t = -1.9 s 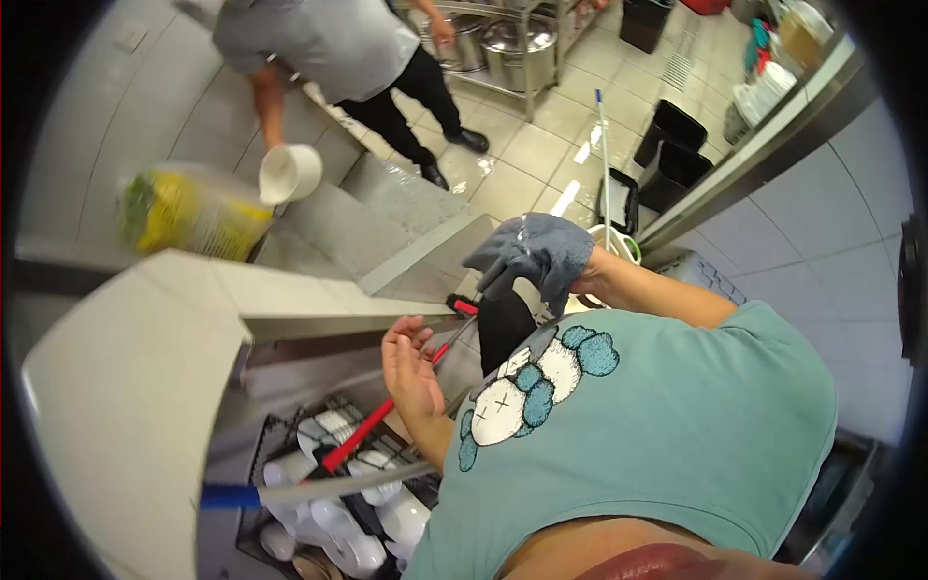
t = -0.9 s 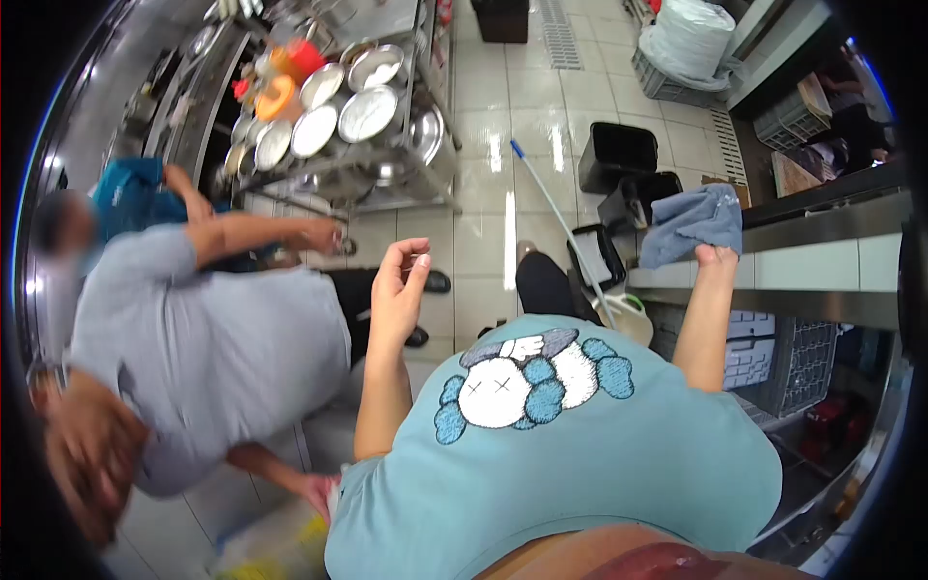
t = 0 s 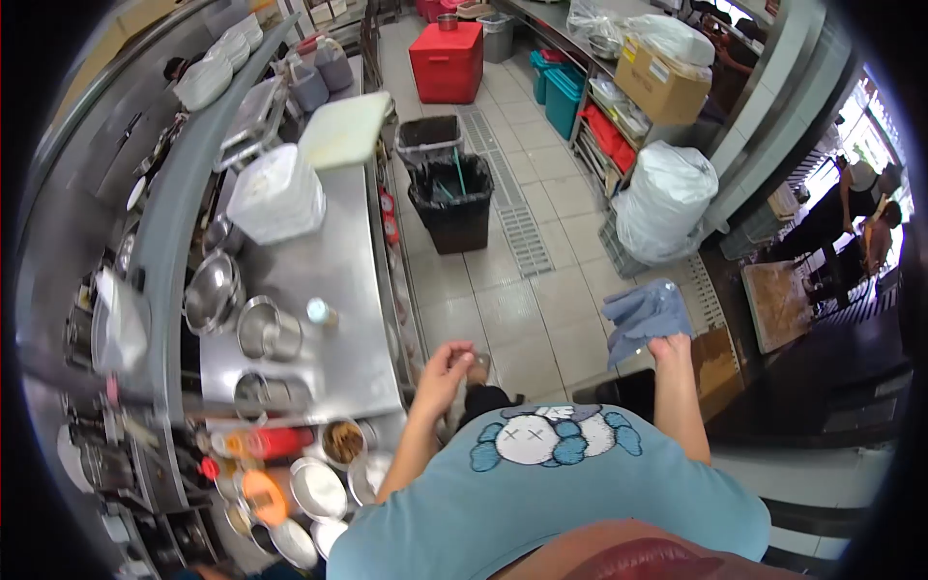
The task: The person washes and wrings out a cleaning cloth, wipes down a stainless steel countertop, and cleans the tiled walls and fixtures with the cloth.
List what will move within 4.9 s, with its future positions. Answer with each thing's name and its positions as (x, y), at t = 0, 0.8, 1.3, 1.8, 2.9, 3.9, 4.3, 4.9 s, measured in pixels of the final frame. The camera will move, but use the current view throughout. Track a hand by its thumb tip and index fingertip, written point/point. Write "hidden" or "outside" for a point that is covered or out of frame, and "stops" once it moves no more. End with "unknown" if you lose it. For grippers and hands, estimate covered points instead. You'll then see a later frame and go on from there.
blue-gray cleaning cloth: (647, 316) (607, 137) (565, 52) (564, 30) outside outside outside outside
left hand: (468, 356)/(469, 347) (461, 166)/(461, 169) (440, 193)/(438, 203) (494, 72)/(492, 74) (502, 16)/(501, 17) outside stops
right hand: (661, 289)/(649, 293) (618, 122)/(610, 121) (575, 43)/(563, 45) (576, 23)/(563, 24) outside outside outside outside

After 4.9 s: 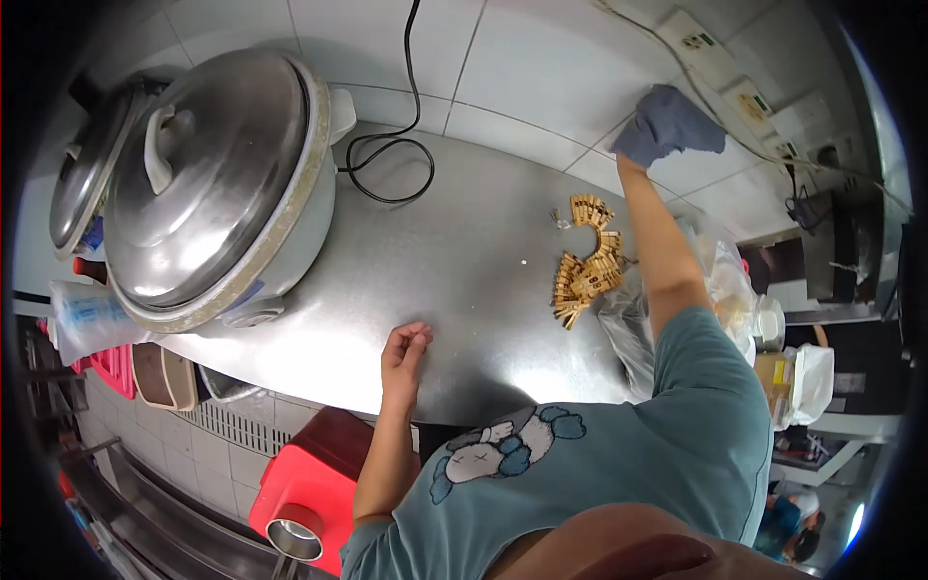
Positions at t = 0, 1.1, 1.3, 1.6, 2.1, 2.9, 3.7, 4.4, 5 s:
blue-gray cleaning cloth: (667, 125) (522, 101) (556, 159) (520, 71) (531, 160) (525, 163) (460, 120) (451, 120) (457, 130)
left hand: (420, 335)/(423, 326) (439, 326)/(439, 309) (424, 341)/(423, 324) (420, 341)/(418, 325) (409, 350)/(406, 330) (387, 356)/(385, 337) (373, 352)/(371, 333) (363, 346)/(363, 330) (367, 331)/(365, 311)
right hand: (656, 118)/(650, 103) (519, 121)/(512, 109) (541, 143)/(536, 145) (517, 91)/(515, 74) (528, 165)/(526, 164) (543, 176)/(534, 163) (452, 130)/(440, 117) (435, 123)/(434, 131) (435, 125)/(428, 122)

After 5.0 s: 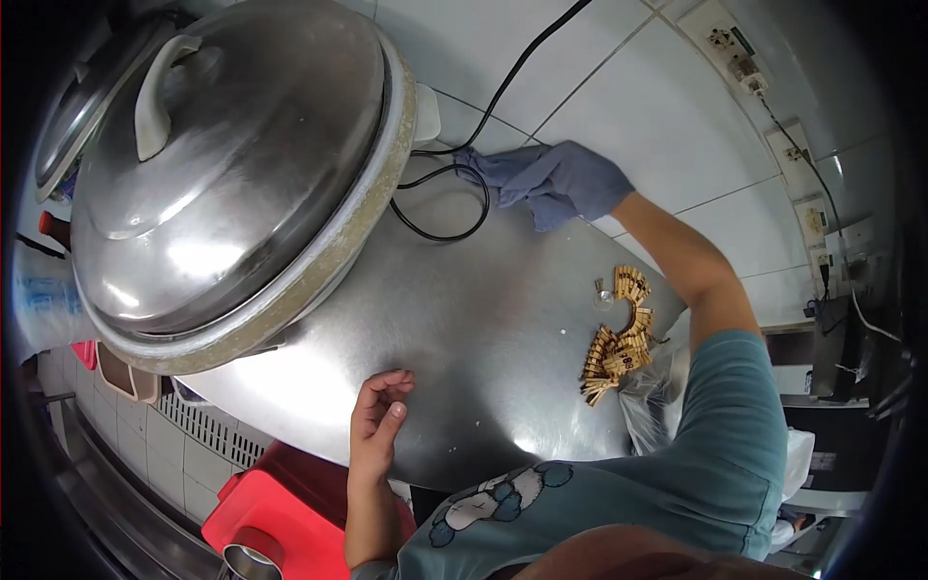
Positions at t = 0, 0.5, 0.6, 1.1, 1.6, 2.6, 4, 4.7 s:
blue-gray cleaning cloth: (557, 181) (554, 43) (580, 85) (612, 57) (674, 133) (520, 33) (519, 170) (517, 56)
left hand: (404, 405)/(400, 376) (408, 395)/(403, 367) (411, 399)/(405, 371) (392, 406)/(389, 381) (401, 405)/(398, 383) (397, 379)/(396, 359) (410, 416)/(401, 386) (422, 399)/(418, 371)
right hand: (534, 168)/(521, 161) (577, 53)/(574, 38) (611, 101)/(605, 88) (627, 59)/(627, 33) (656, 111)/(665, 88) (503, 44)/(498, 31) (505, 189)/(490, 180) (546, 59)/(543, 53)

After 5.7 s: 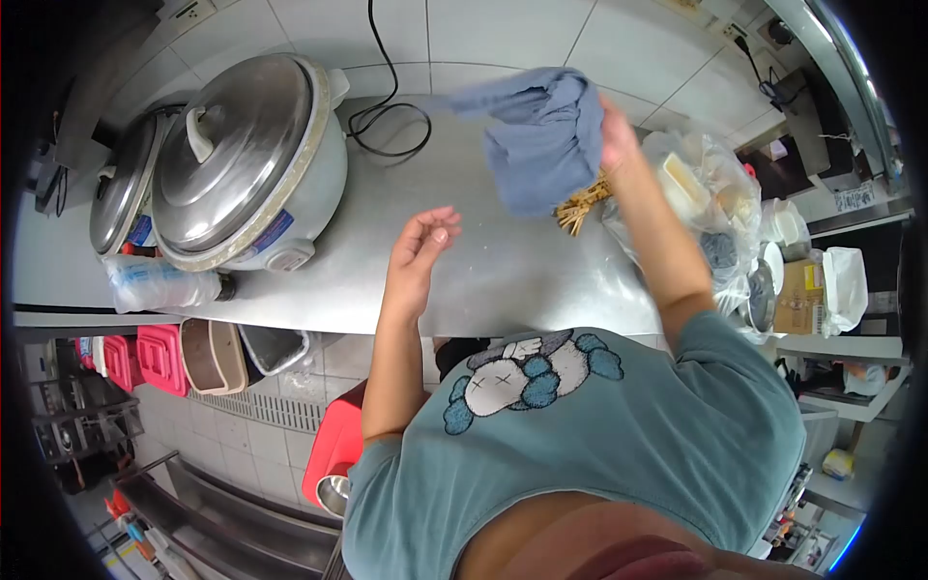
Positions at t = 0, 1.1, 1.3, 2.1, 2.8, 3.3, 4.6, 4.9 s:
blue-gray cleaning cloth: (539, 136) (478, 218) (466, 222) (557, 28) (575, 53) (648, 66) (667, 38) (688, 54)
left hand: (443, 233)/(448, 214) (468, 242)/(499, 255) (435, 189)/(465, 190) (582, 43)/(576, 42) (589, 47)/(582, 32) (656, 73)/(651, 57) (686, 62)/(667, 44) (695, 64)/(701, 51)
right hand: (582, 93)/(554, 95) (541, 169)/(483, 166) (517, 194)/(475, 202) (662, 341)/(664, 337) (677, 304)/(692, 318) (678, 302)/(695, 315) unknown

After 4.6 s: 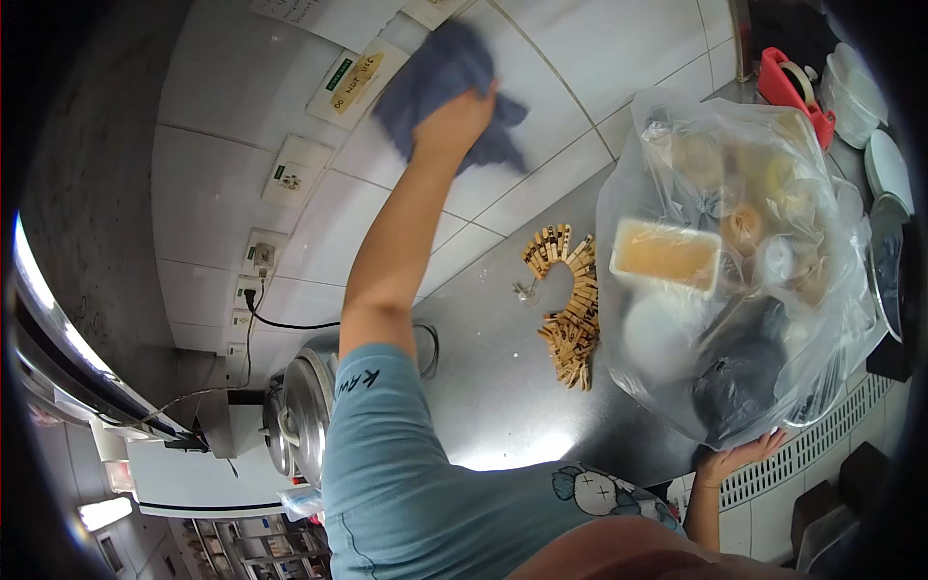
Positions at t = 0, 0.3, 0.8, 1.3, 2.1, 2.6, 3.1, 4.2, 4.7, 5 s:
blue-gray cleaning cloth: (447, 96) (500, 60) (408, 143) (544, 189) (562, 175) (477, 185) (490, 214) (473, 374) (491, 368) (497, 381)
left hand: (496, 85)/(471, 88) (520, 58)/(506, 30) (450, 135)/(439, 104) (551, 192)/(555, 172) (566, 196)/(579, 179) (482, 198)/(501, 177) (509, 216)/(520, 201) (483, 356)/(477, 345) (514, 376)/(504, 364) (498, 364)/(500, 363)

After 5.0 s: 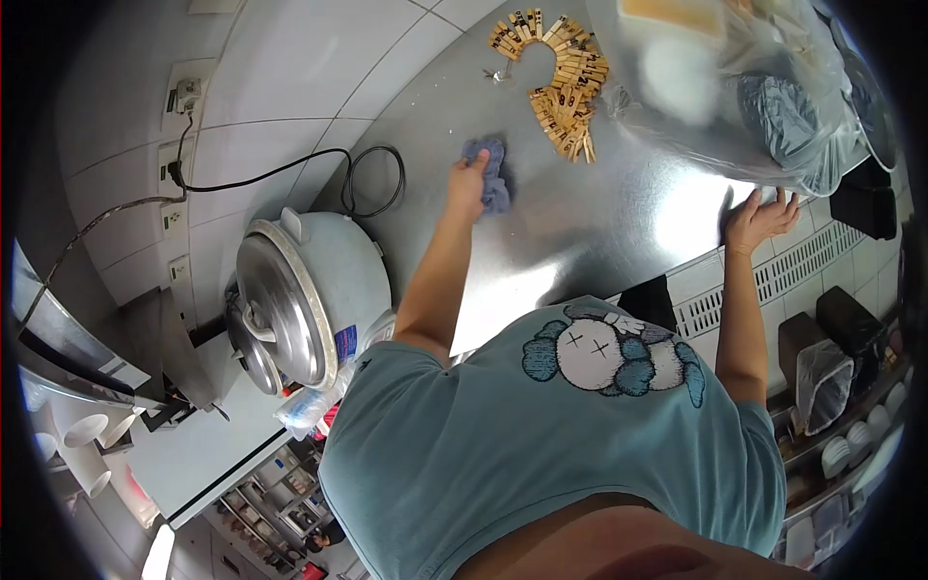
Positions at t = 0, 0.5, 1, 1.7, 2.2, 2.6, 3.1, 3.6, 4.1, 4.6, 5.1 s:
blue-gray cleaning cloth: (487, 174) (391, 70) (438, 20) (426, 36) (440, 23) outside outside outside outside outside outside
left hand: (486, 153)/(486, 154) (342, 45)/(355, 38) (450, 27)/(457, 21) (430, 46)/(438, 34) (448, 32)/(454, 20) outside outside outside outside outside outside

